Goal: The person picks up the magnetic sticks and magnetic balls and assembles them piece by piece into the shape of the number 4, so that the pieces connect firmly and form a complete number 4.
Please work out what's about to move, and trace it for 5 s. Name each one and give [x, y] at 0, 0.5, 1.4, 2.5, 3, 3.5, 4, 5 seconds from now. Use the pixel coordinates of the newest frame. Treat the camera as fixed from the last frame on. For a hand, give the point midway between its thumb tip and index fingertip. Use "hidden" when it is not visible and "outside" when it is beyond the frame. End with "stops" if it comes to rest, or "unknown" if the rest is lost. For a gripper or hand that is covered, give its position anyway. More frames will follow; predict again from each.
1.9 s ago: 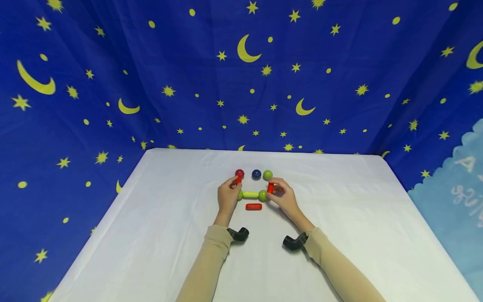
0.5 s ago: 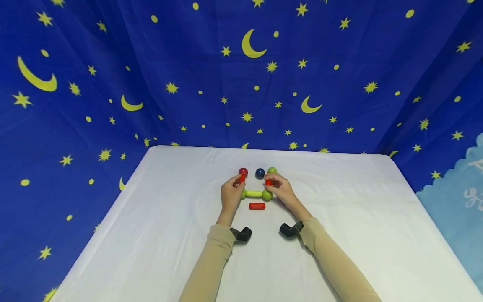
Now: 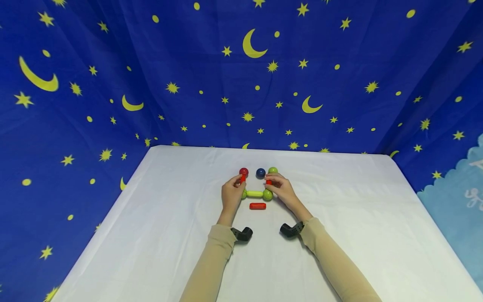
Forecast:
right hand: [264, 182] [264, 182] [267, 179] [270, 173] [273, 170] [272, 169] [269, 171] [268, 172]

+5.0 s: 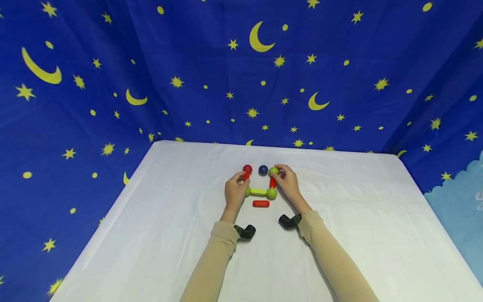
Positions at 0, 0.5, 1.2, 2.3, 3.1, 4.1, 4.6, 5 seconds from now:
right hand: [271, 170] [272, 170] [271, 170] [276, 172] [271, 193] [259, 204] [257, 208] [258, 209]

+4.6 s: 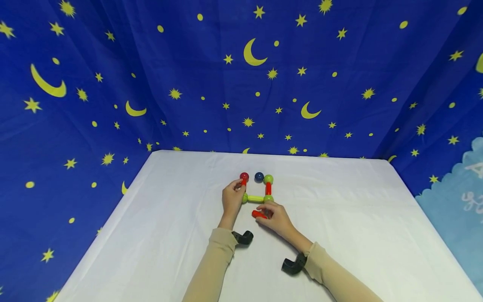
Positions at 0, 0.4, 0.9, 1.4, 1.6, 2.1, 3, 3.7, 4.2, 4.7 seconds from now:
red magnetic stick: [260, 215] [261, 216] [268, 214] [273, 212] [274, 210] [272, 214] stops
right hand: [254, 214] [255, 215] [260, 213] [268, 211] [270, 209] [269, 210] [268, 209] [269, 205] [274, 195] [270, 185]

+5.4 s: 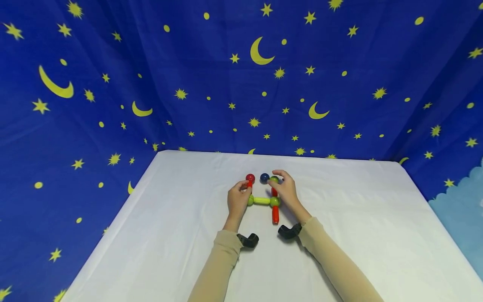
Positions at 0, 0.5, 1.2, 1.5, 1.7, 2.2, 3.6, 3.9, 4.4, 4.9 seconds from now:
dark blue magnetic ball: [265, 178] [265, 178] [265, 177] [264, 178] [265, 178] [267, 176] [280, 202] [280, 208] [278, 219] [274, 228]
right hand: [269, 177] [264, 176] [263, 177] [263, 178] [263, 178] [266, 175] [277, 202] [276, 209] [273, 220] [269, 229]

